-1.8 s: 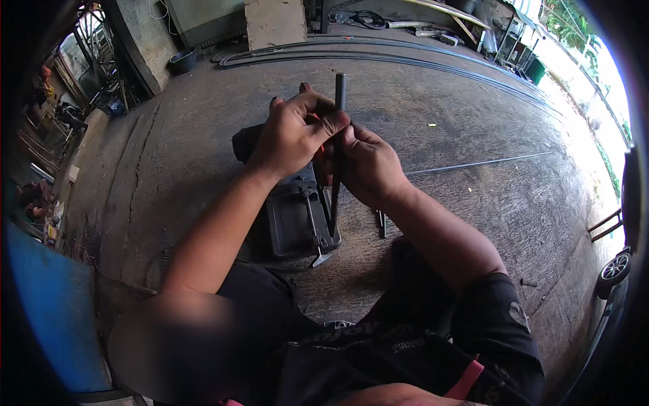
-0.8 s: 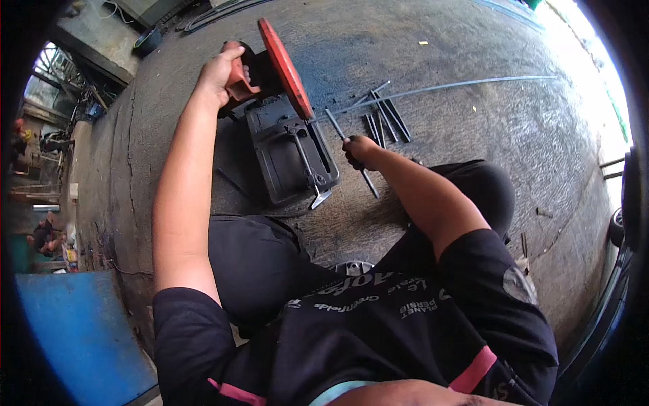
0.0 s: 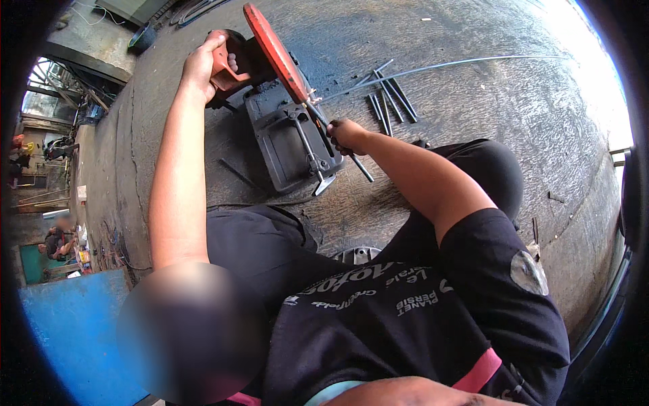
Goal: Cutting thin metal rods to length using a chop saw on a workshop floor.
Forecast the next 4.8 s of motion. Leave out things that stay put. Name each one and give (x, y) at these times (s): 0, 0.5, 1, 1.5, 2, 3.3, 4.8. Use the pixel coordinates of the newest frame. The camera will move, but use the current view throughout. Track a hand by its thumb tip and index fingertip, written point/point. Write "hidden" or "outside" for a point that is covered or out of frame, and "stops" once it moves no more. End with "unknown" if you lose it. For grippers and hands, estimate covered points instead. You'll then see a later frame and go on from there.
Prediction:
short steel rod: (340, 142) (343, 141) (345, 141) (345, 138) (348, 128) (337, 145) (299, 60)
red and black chop saw: (279, 106) (279, 106) (276, 108) (280, 106) (283, 104) (277, 108) (265, 106)
left hand: (221, 37)/(227, 41) (221, 38)/(226, 41) (220, 38)/(226, 42) (221, 36)/(227, 40) (221, 37)/(227, 39) (221, 38)/(227, 41) (256, 37)/(258, 17)
right hand: (326, 127)/(327, 138) (325, 136)/(331, 130) (333, 121)/(331, 134) (326, 126)/(331, 122) (333, 119)/(337, 124) (319, 132)/(327, 129) (302, 42)/(294, 58)

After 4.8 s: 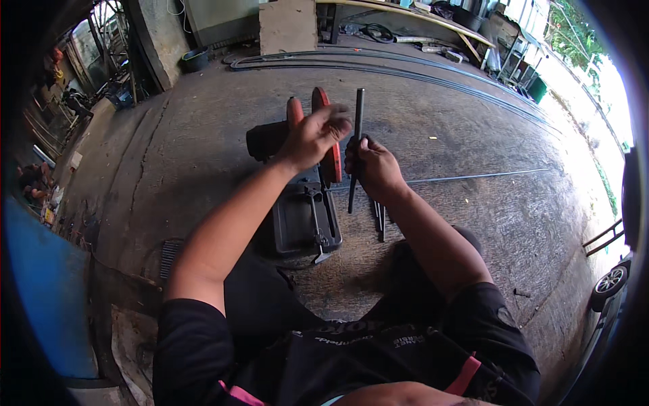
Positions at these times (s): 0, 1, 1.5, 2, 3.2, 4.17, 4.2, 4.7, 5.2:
short steel rod: (357, 150) (318, 89) (296, 94) (322, 65) (183, 98) (181, 281) (185, 282) (186, 287) (188, 287)
left hand: (347, 125)/(347, 110) (181, 145)/(235, 66) (175, 150)/(216, 76) (162, 157)/(196, 88) (162, 85)/(165, 91) (169, 275)/(173, 280) (171, 276)/(174, 282) (179, 283)/(181, 289) (180, 283)/(181, 288)
right hand: (363, 139)/(354, 148) (322, 91)/(316, 86) (301, 96)/(297, 91) (339, 65)/(345, 62) (192, 94)/(185, 111) (198, 241)/(202, 244) (200, 240)/(204, 243) (207, 237)/(212, 239) (211, 235)/(216, 237)

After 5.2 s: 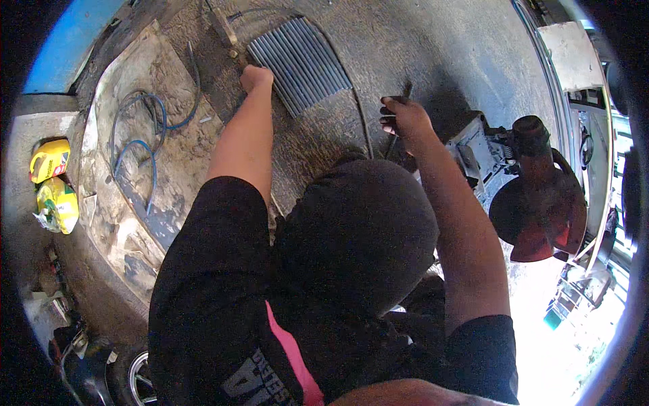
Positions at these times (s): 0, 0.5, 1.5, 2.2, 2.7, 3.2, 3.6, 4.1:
short steel rod: (399, 122) (399, 122) (399, 122) (399, 122) (399, 122) (395, 123) (399, 112) (520, 120)
left hand: (264, 69)/(259, 74) (264, 70)/(253, 76) (263, 73)/(258, 81) (272, 69)/(263, 72) (392, 126)/(387, 129) (378, 123)/(375, 124) (384, 97)/(383, 108) (521, 80)/(514, 95)
right hand: (386, 98)/(383, 102) (389, 107)/(386, 112) (392, 114)/(390, 118) (385, 117)/(384, 123) (396, 143)/(398, 147) (384, 143)/(394, 148) (394, 129)/(402, 126) (527, 180)/(539, 170)

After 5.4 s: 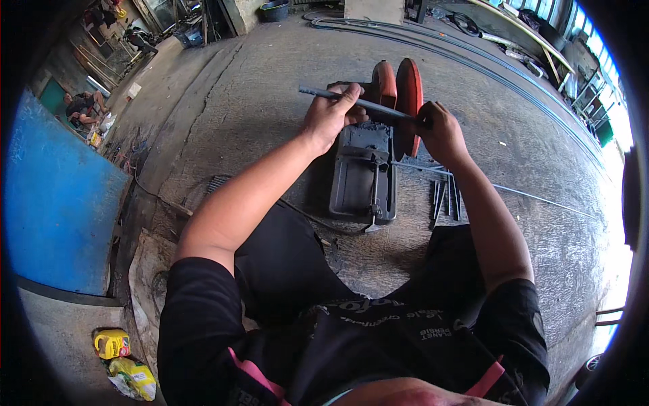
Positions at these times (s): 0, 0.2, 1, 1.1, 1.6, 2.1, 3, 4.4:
short steel rod: (365, 105) (364, 105) (370, 95) (377, 94) (388, 117) (365, 114) (386, 120) (399, 113)
left hand: (354, 87)/(362, 92) (355, 88)/(360, 93) (343, 61)/(345, 83) (350, 60)/(349, 87) (364, 88)/(360, 109) (344, 94)/(342, 111) (365, 110)/(365, 123) (409, 96)/(396, 95)
right hand: (419, 126)/(422, 117) (418, 127)/(422, 116) (407, 121)/(407, 108) (410, 122)/(412, 107) (429, 141)/(437, 133) (419, 131)/(423, 126) (423, 138)/(424, 141) (379, 162)/(382, 153)

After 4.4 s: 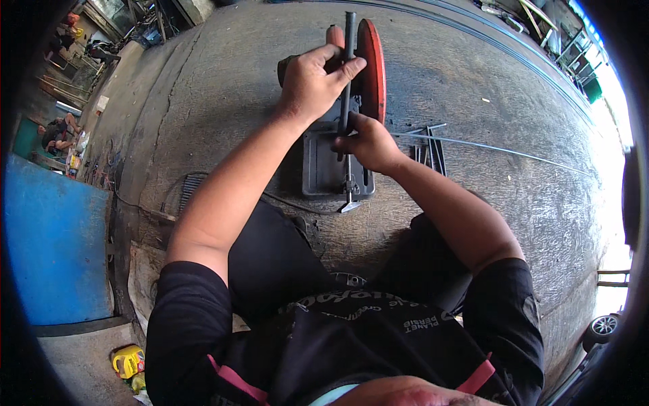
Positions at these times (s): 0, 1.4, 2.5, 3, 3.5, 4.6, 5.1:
short steel rod: (347, 86) (320, 127) (317, 147) (326, 138) (332, 137) (326, 141) (325, 140)
long thin steel rod: (504, 150) (504, 150) (473, 149) (487, 150) (486, 149) (478, 150) (470, 145)
left hand: (361, 63)/(347, 64) (297, 119)/(298, 125) (296, 147)/(299, 150) (309, 133)/(314, 141) (312, 133)/(317, 139) (304, 139)/(310, 143) (304, 139)/(310, 146)
right hand: (339, 141)/(343, 130) (426, 67)/(425, 71) (397, 136)/(391, 145) (414, 136)/(409, 139) (401, 136)/(392, 135) (411, 136)/(407, 139) (386, 133)/(379, 134)

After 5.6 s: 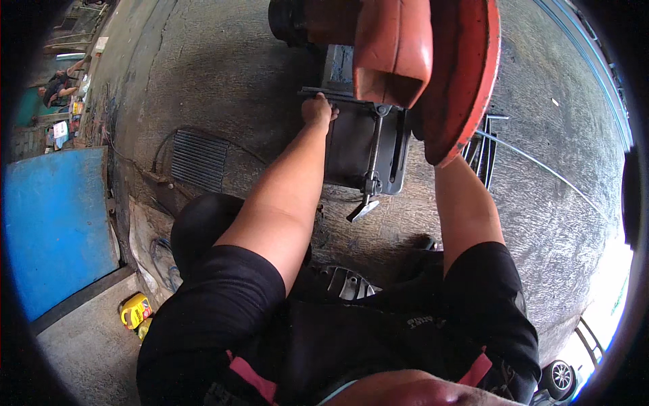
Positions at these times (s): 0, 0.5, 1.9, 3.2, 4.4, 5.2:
long thin steel rod: (524, 154) (525, 156) (527, 157) (525, 155) (564, 198) (564, 198)
red and black chop saw: (379, 85) (379, 85) (379, 85) (379, 85) (378, 98) (386, 116)
right hand: (424, 98)/(415, 97) (420, 110)/(416, 109) (450, 112)/(439, 111) (449, 110)/(444, 114) (461, 35)/outside (434, 145)/(424, 121)

